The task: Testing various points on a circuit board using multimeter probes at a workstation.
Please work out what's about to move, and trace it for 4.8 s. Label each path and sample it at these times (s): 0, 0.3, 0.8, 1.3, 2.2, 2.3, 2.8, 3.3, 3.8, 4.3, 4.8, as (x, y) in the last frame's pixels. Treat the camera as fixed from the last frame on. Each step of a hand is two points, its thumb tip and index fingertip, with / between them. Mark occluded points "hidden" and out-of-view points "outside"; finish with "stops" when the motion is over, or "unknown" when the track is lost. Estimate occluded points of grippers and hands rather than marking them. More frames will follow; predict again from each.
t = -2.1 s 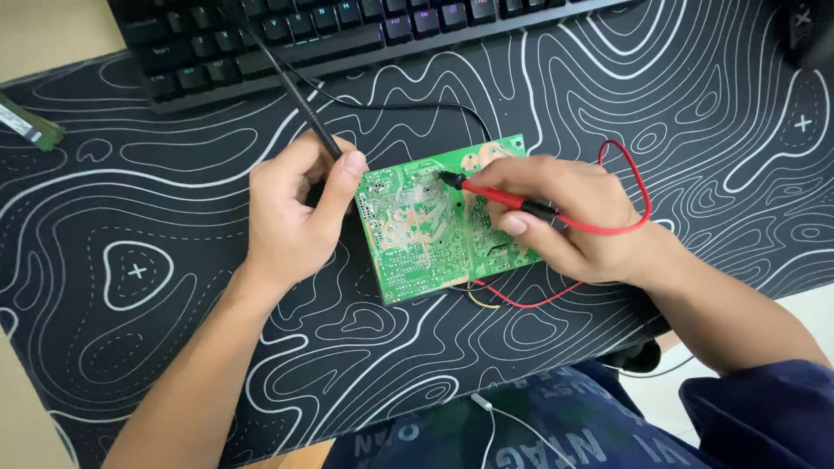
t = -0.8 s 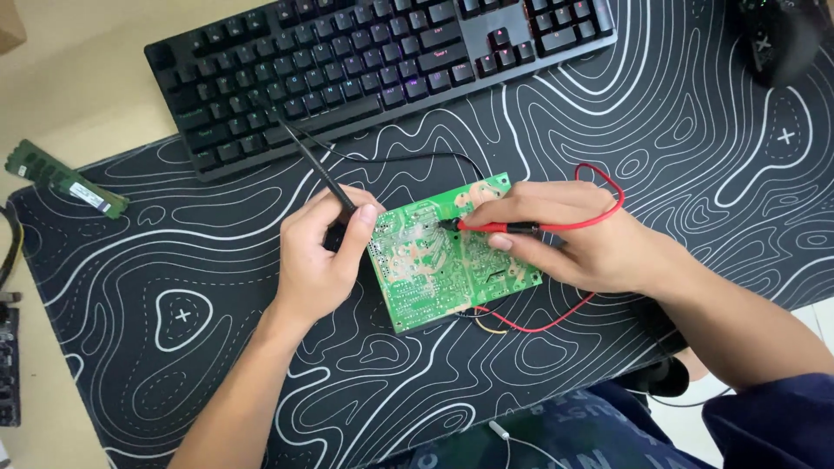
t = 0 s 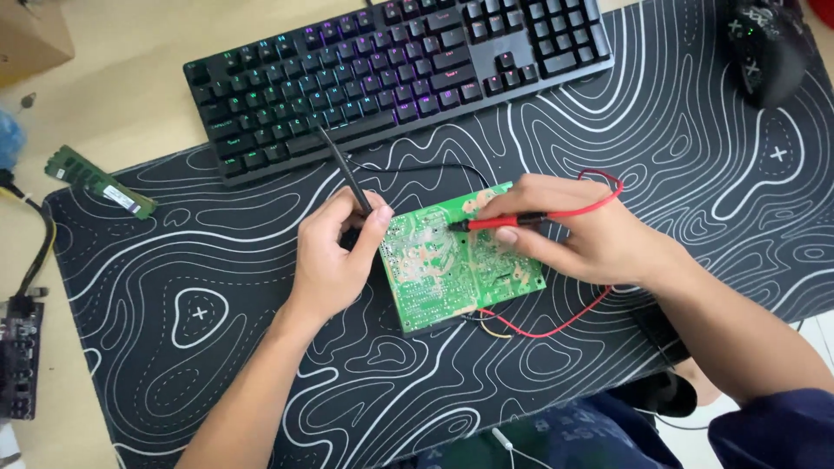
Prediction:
red multimeter probe: (500, 223) (500, 223) (509, 235) (514, 223) (534, 224) (535, 225) (530, 216) (535, 211) (536, 204) (529, 213) (531, 199)
black multimeter probe: (352, 184) (350, 183) (354, 185) (345, 187) (354, 192) (356, 193) (355, 192) (355, 194) stops
right hand: (500, 240)/(476, 212) (500, 241)/(475, 211) (503, 252)/(488, 234) (505, 242)/(492, 217) (523, 234)/(517, 226) (522, 232)/(517, 226) (519, 233)/(510, 212) (523, 226)/(517, 207) (523, 218)/(521, 204) (516, 219)/(511, 208) (518, 207)/(511, 194)

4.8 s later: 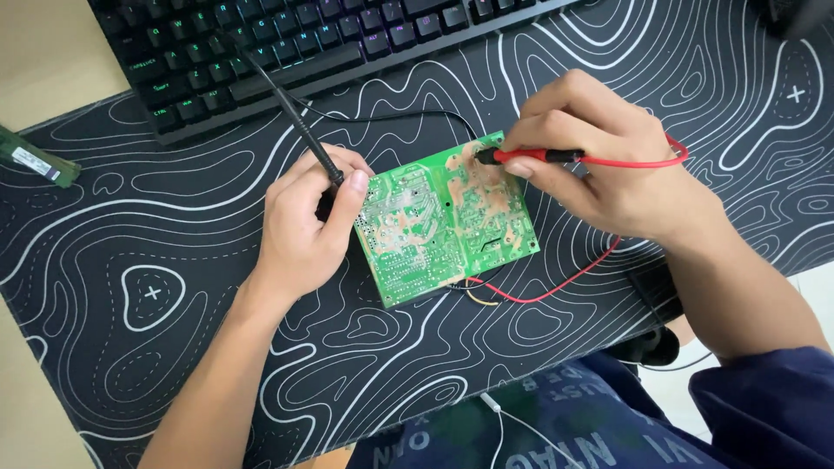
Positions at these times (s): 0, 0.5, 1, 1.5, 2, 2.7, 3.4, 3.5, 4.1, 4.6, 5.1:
red multimeter probe: (529, 156) (527, 147) (526, 161) (525, 170) (521, 176) (523, 176) (526, 176) stops
black multimeter probe: (323, 158) (321, 158) (324, 155) (317, 154) (304, 138) (307, 145) (319, 142) (331, 150) (356, 153) (347, 144) (389, 161)
left hand: (357, 175)/(366, 187) (356, 177)/(366, 188) (358, 177)/(365, 191) (357, 174)/(370, 181) (337, 167)/(371, 184) (344, 173)/(370, 180) (346, 175)/(370, 180) (355, 180)/(369, 179) (362, 179)/(381, 140) (342, 165)/(377, 149) (372, 182)/(381, 171)
right hand: (513, 165)/(506, 149) (512, 154)/(504, 138) (511, 166)/(505, 149) (511, 179)/(503, 160) (515, 191)/(500, 168) (514, 190)/(498, 163) (517, 192)/(505, 166) (517, 193)/(508, 167) (512, 194)/(503, 169) stops

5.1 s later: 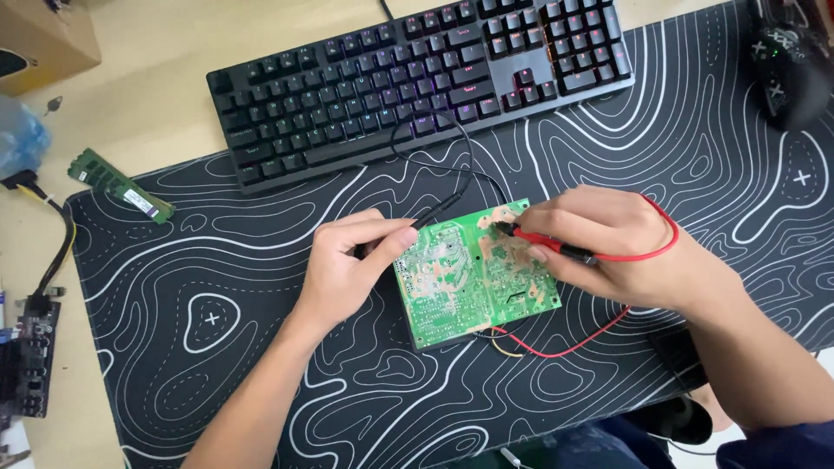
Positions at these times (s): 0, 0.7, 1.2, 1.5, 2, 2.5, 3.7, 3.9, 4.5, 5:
red multimeter probe: (546, 242) (562, 237) (553, 246) (559, 245) (573, 248) (562, 238) (544, 225) (538, 228) (541, 241) (538, 248)
left hand: (411, 235)/(418, 226) (404, 232)/(408, 240) (406, 233)/(411, 236) (406, 232)/(410, 236) stops
right hand: (533, 255)/(520, 231) (542, 232)/(536, 228) (540, 237)/(528, 236) (545, 233)/(539, 238) (558, 232)/(550, 242) (537, 233)/(531, 233) (524, 221)/(519, 219) (520, 225)/(514, 224) (521, 234)/(514, 241) (517, 246)/(510, 246)

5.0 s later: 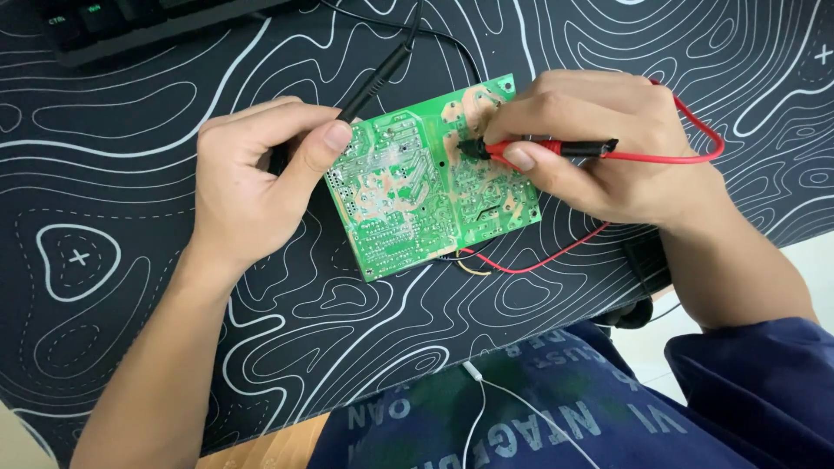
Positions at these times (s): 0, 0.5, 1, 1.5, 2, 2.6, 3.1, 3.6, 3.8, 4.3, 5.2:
red multimeter probe: (537, 149) (564, 128) (557, 110) (577, 113) (576, 133) (568, 165) (519, 165) (442, 245) (415, 220) (427, 236) (427, 233)
black multimeter probe: (357, 102) (357, 101) (356, 102) (359, 102) (357, 100) (364, 97) (280, 89) stops
left hand: (343, 127)/(347, 139) (343, 126)/(345, 136) (343, 128)/(346, 133) (343, 127)/(351, 132) (342, 126)/(349, 139) (344, 126)/(351, 135) (292, 105)/(220, 51) (459, 250)/(443, 216) (433, 226)/(432, 208) (450, 237)/(451, 227) (455, 227)/(456, 214)
right hand: (509, 146)/(495, 145) (538, 111)/(523, 127) (533, 96)/(520, 101) (556, 89)/(539, 113) (552, 105)/(545, 138) (541, 148)/(532, 172) (484, 191)/(494, 159) (474, 245)/(455, 216) (596, 212)/(549, 168) outside outside

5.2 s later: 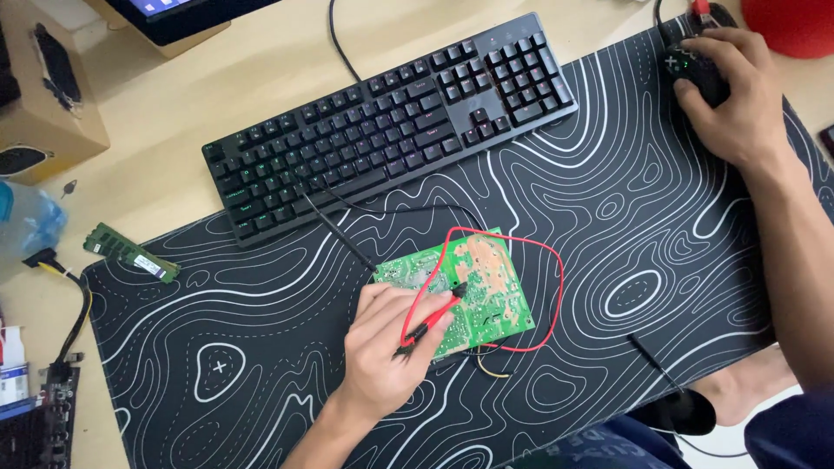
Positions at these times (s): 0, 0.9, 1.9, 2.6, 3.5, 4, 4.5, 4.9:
red multimeter probe: (431, 319) (429, 320) (432, 317) (429, 313) (435, 295) (433, 285) (451, 281) (482, 273)
black computer mouse: (695, 73) (691, 83) (695, 92) (698, 76) (696, 73) (698, 69) (704, 72) (702, 80)
left hand: (449, 314)/(449, 305) (448, 318)/(449, 308) (443, 320)/(442, 307) (440, 315)/(438, 302) (450, 297)/(446, 287) (450, 287)/(444, 284) (468, 291)/(439, 300) (481, 286)/(473, 270)
right hand: (683, 83)/(689, 42) (679, 95)/(681, 53) (684, 107)/(680, 70) (683, 92)/(702, 41) (686, 89)/(709, 43) (688, 84)/(711, 39) (701, 73)/(708, 43) (496, 276)/(477, 264)

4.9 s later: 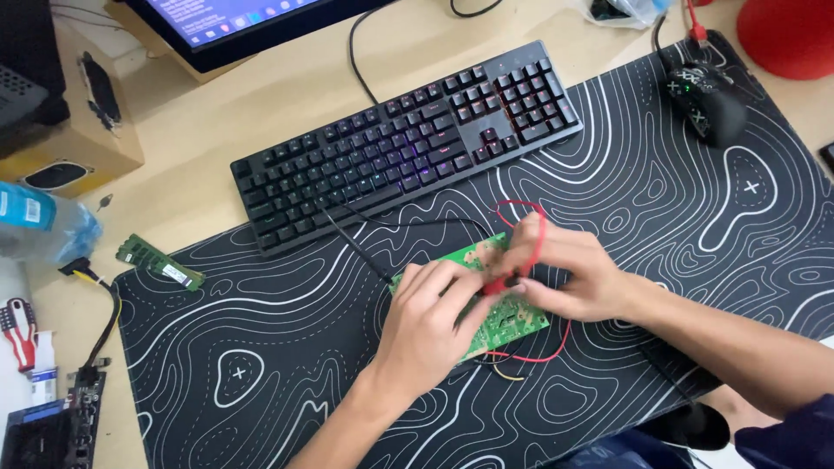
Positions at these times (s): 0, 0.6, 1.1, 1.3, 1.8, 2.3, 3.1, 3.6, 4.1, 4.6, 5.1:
red multimeter probe: (499, 284) (519, 284) (537, 265) (544, 263) (539, 259) (539, 263) (539, 259) (545, 271) (541, 264) (526, 282) (531, 281)
left hand: (498, 296)/(490, 281) (494, 296)/(491, 280) (490, 300)/(491, 283) (478, 335)/(475, 304) (401, 305)/(395, 334) (395, 302)/(391, 330) (401, 306)/(395, 336) (399, 306)/(395, 336) (400, 306)/(395, 335) (398, 306)/(392, 335) (393, 304)/(386, 330)
right hand: (512, 286)/(494, 275) (533, 298)/(519, 281) (553, 262)/(542, 262) (553, 263)/(548, 261) (558, 245)/(578, 257) (566, 251)/(594, 262) (564, 261)/(586, 267) (564, 270)/(591, 277) (556, 274)/(549, 263) (543, 290)/(535, 282) (550, 290)/(548, 282)

